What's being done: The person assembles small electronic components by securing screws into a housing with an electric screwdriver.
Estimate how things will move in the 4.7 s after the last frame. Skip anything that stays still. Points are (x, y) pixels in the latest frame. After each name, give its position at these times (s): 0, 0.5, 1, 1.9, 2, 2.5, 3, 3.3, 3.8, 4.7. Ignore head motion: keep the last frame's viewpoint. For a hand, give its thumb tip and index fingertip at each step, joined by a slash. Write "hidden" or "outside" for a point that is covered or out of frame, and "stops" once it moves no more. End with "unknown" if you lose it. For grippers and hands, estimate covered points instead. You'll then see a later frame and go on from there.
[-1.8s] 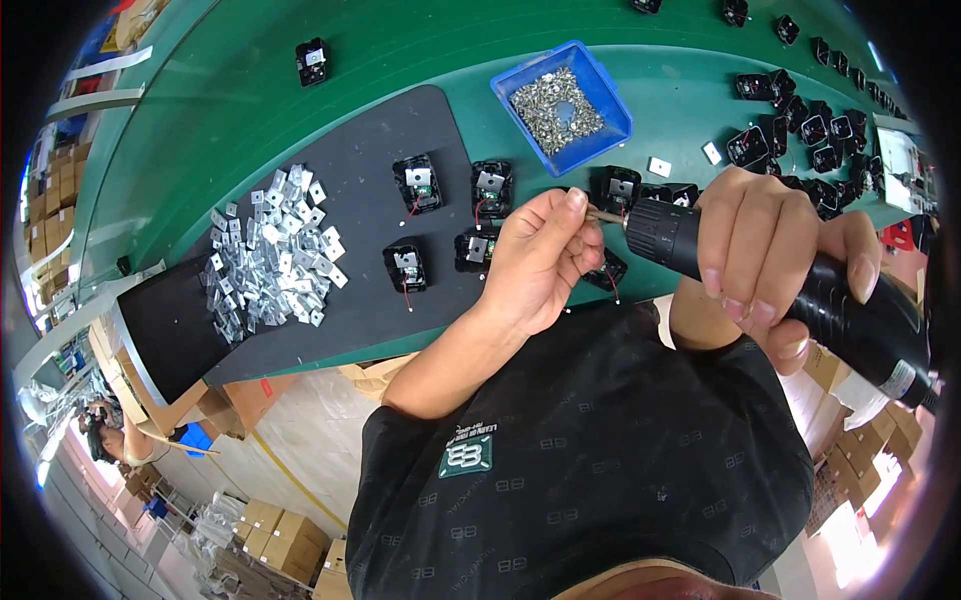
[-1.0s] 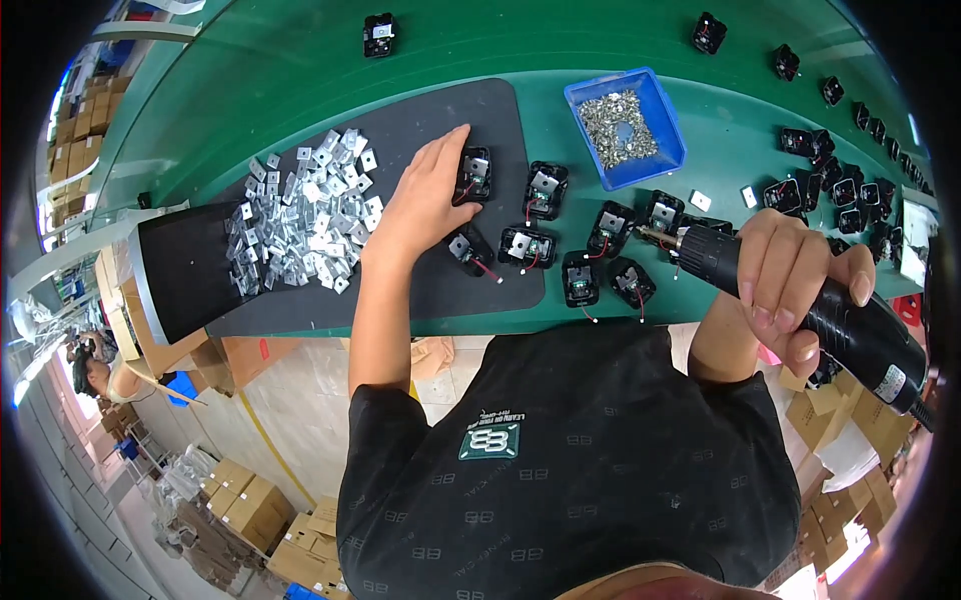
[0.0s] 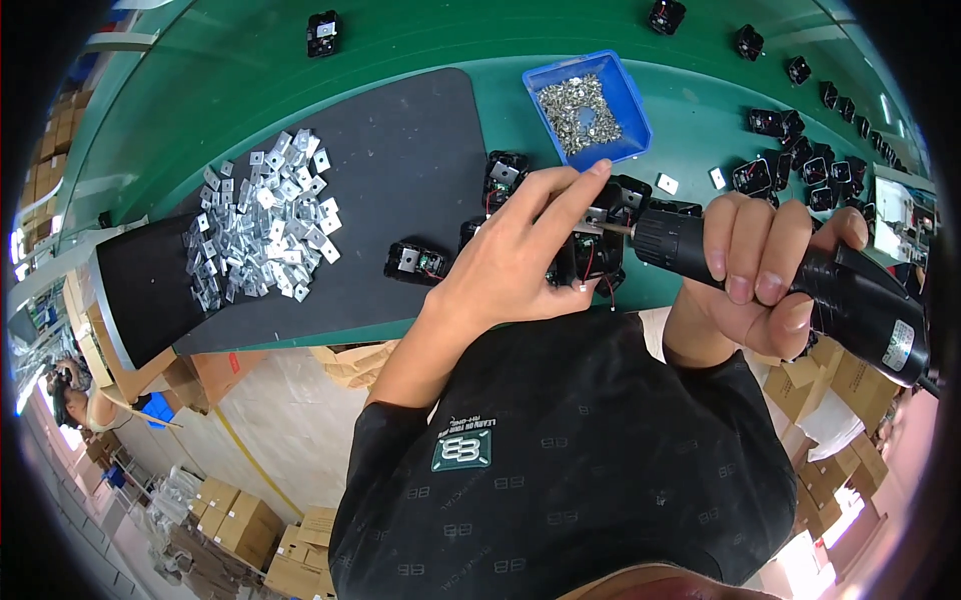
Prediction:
black electric screwdriver: (788, 277) (787, 274) (790, 286) (843, 312) (839, 297) (835, 281) (808, 276) (807, 282) (804, 291) hidden
black housing with metal plate and red wire: (590, 243) (599, 236) (604, 247) outside stops
left hand: (583, 279)/(599, 166) (582, 277)/(594, 179) (588, 284)/(604, 191) (563, 104)/(567, 69) (585, 128)/(588, 112) (622, 153)/(615, 145) (624, 239)/(621, 216) (622, 239)/(617, 221) (617, 245)/(616, 225) (611, 246)/(609, 230)
right hand: (803, 338)/(873, 204) (806, 339)/(877, 201) (779, 341)/(820, 284) (858, 387)/(920, 328) (860, 369)/(917, 304) (859, 341)/(908, 277) (845, 347)/(896, 251) unknown

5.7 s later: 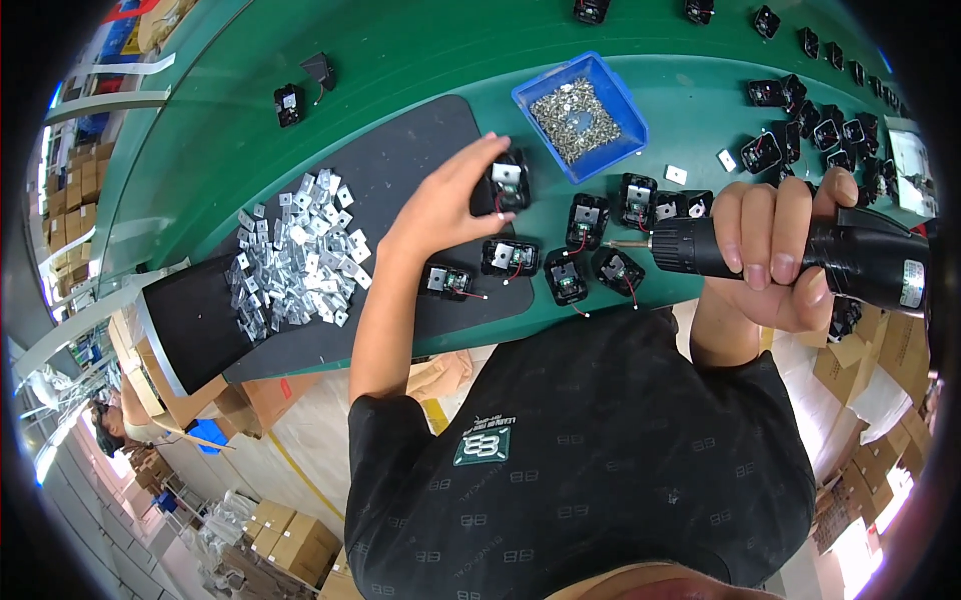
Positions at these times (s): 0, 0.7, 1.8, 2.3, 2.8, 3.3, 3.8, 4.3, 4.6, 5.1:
black electric screwdriver: (788, 252) (792, 263) (854, 276) (848, 259) (826, 227) (830, 213) (838, 232) (838, 252) (840, 264) (844, 275)
black housing with metal plate and red wire: (506, 183) (592, 228) (455, 82) (359, 59) stops
left hand: (502, 217)/(506, 143) (587, 264)/(581, 164) (477, 117)/(449, 50) (594, 122)/(589, 115) (585, 129)/(578, 123) (578, 117)/(573, 111) (591, 181)/(605, 201) (587, 201)/(614, 200) (590, 199)/(618, 204) (598, 200)/(617, 204)
right hand: (818, 306)/(848, 165) (811, 350)/(884, 240) unknown

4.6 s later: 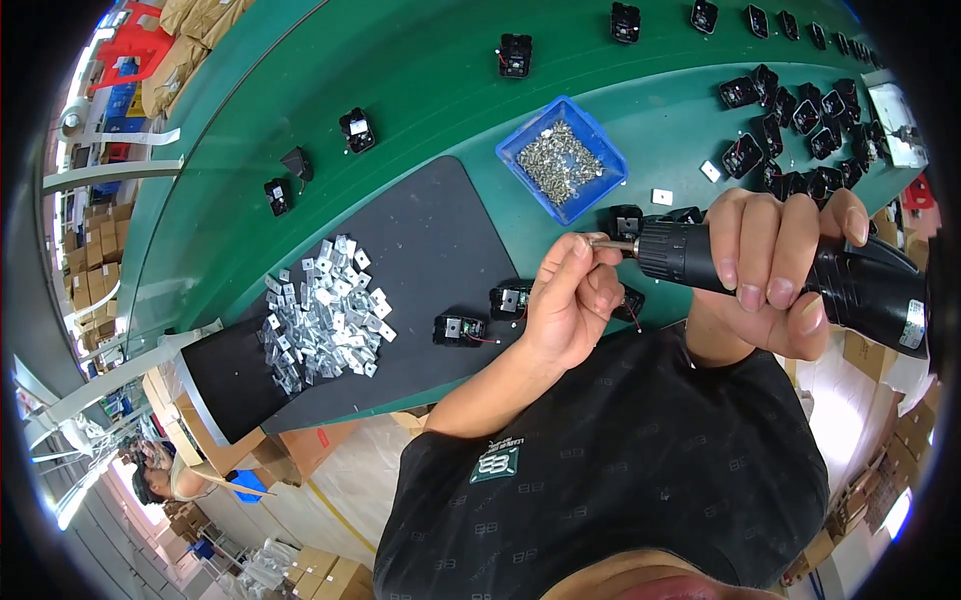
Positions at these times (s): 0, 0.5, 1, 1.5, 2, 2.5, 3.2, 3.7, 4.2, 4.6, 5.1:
black electric screwdriver: (788, 270) (795, 279) (745, 280) (717, 341) (739, 310) (742, 237) (714, 306) (676, 324) (684, 322) (691, 308) (793, 319)
black housing with metal plate and red wire: (459, 328) (459, 328) (459, 328) (459, 328) (459, 328) (465, 326) (523, 291) (568, 296) (569, 299) (570, 300) (487, 169)
left hand: (571, 245)/(596, 245) (578, 244)/(595, 245) (602, 224)/(607, 241) (581, 261)/(586, 282) (590, 368)/(569, 314) (501, 329)/(432, 304) (574, 306)/(507, 252) (618, 325)/(550, 249) (615, 316)/(561, 249) (614, 317)/(563, 252) (509, 190)/(467, 131)
right hand: (808, 339)/(855, 229) (800, 341)/(860, 229) (750, 318)/(783, 233) (688, 371)/(708, 293) (758, 338)/(756, 249) (757, 265)/(739, 173) (759, 380)/(816, 230) (698, 395)/(750, 295) (702, 391)/(751, 303) (686, 369)/(739, 299) (813, 388)/(875, 322)

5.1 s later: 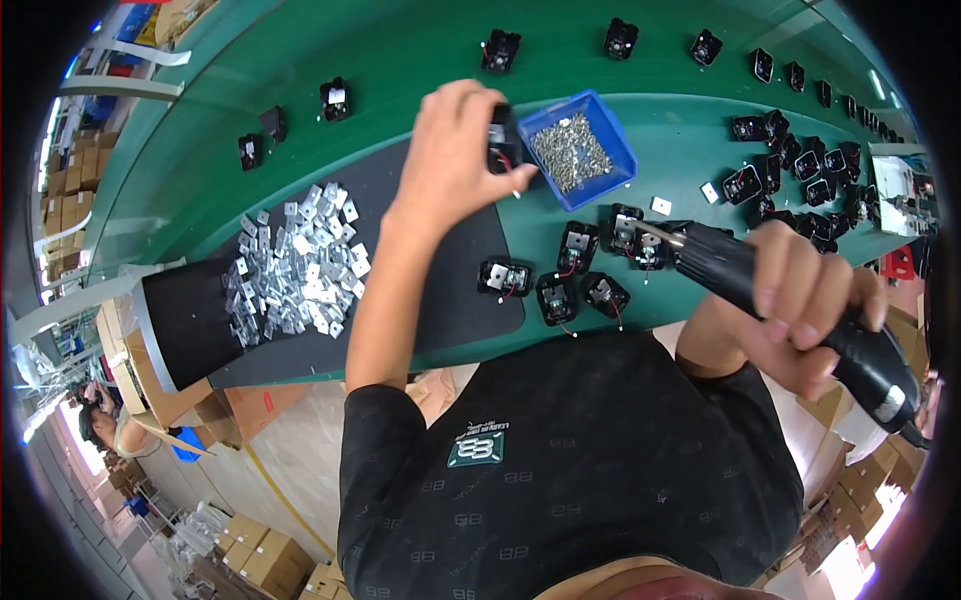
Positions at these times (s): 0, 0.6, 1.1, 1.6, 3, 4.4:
black electric screwdriver: (796, 307) (771, 242) (803, 262) (540, 103) (440, 51) (447, 43)
black housing with metal plate and red wire: (503, 139) (358, 101) stops
black plastic housing: (620, 39) (620, 39) (620, 39) (620, 39) (521, 63) (503, 58)
black plastic housing: (706, 46) (706, 46) (706, 46) (706, 46) (553, 77) hidden
left hand: (518, 166)/(492, 99) (549, 174)/(547, 154) (568, 173)/(570, 163) (596, 181)/(560, 92) (464, 88)/(457, 67) (470, 85)/(462, 71)
right hand: (810, 372)/(868, 314) (789, 263)/(823, 188) (797, 277)/(836, 221) (597, 163)/(578, 86) (520, 57)/(526, 42) (513, 53)/(535, 56)

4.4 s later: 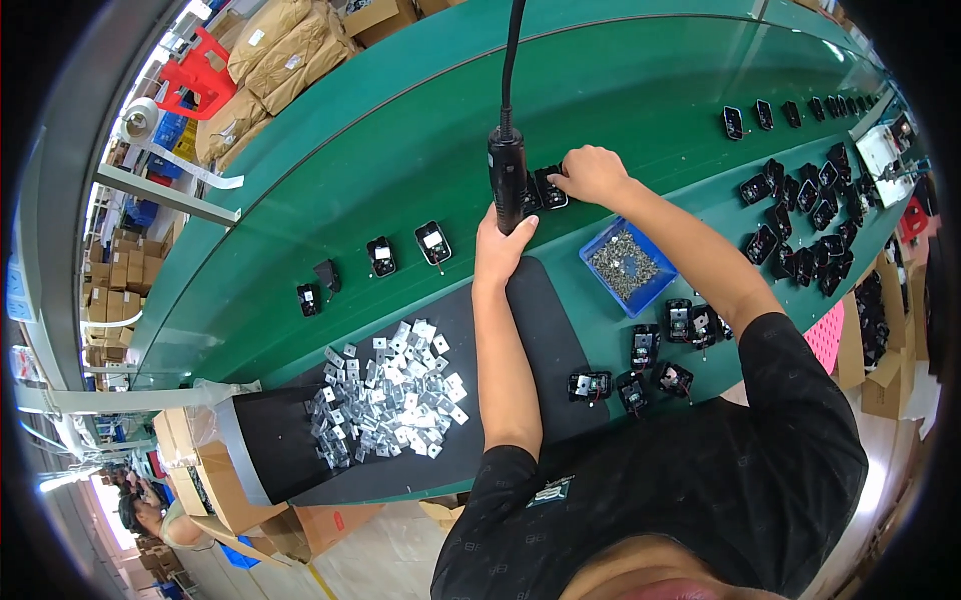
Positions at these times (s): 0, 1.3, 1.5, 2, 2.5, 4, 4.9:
black electric screwdriver: (508, 180) (496, 182) (498, 184) (501, 187) (513, 177) (816, 265) (845, 332)
black plastic housing: (530, 193) (530, 193) (530, 193) (666, 193) (700, 216) hidden (699, 220)
black plastic housing: (553, 186) (719, 217) stops
left hand: (534, 218)/(523, 205) (529, 225)/(517, 197) (530, 225)/(516, 199) (531, 228)/(522, 200) (538, 222)/(527, 199) (620, 266)/(609, 261) (687, 332)/(690, 320)
right hand: (559, 179)/(576, 179) (686, 183)/(699, 178) (545, 185)/(545, 160) (671, 189)/(661, 173) (712, 211)/(709, 193) (796, 301)/(801, 243) (877, 365)/(901, 283)

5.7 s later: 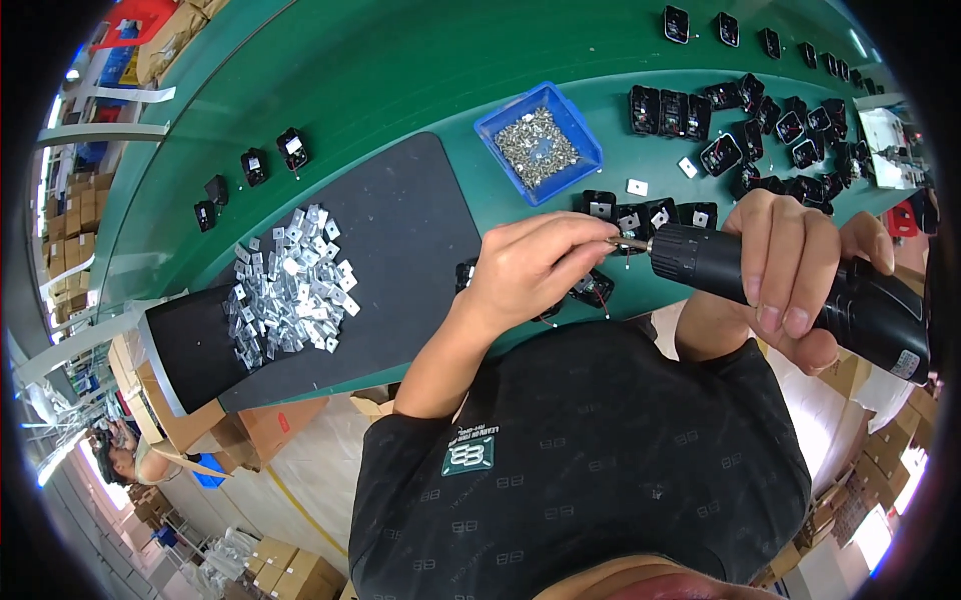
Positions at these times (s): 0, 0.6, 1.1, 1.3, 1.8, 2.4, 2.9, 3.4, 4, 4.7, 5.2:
black electric screwdriver: (788, 285) (729, 247) (665, 251) (661, 261) (656, 272) (652, 277) (659, 269) (766, 265) (752, 250) (760, 251) (733, 249)
black housing with metal plate and red wire: (467, 274) (467, 274) (480, 276) (487, 284) (523, 286) (521, 291) (529, 288) (388, 117) (376, 123) stops
left hand: (598, 247)/(603, 232) (492, 316)/(435, 271) (508, 294)/(457, 253) (512, 302)/(461, 249) (549, 316)/(509, 248) (553, 320)/(514, 250) (557, 316)/(533, 243) (414, 134)/(370, 104) (541, 169)/(537, 157) (575, 230)/(582, 219) (579, 263)/(581, 247)
right hand: (817, 370)/(894, 255) (765, 309)/(798, 185) (684, 314)/(703, 199) (691, 326)/(715, 205) (684, 346)/(705, 203) (661, 343)/(691, 252) (635, 339)/(678, 260) (788, 320)/(823, 224) (740, 275)/(772, 194) (795, 309)/(822, 227) (774, 319)/(798, 220)

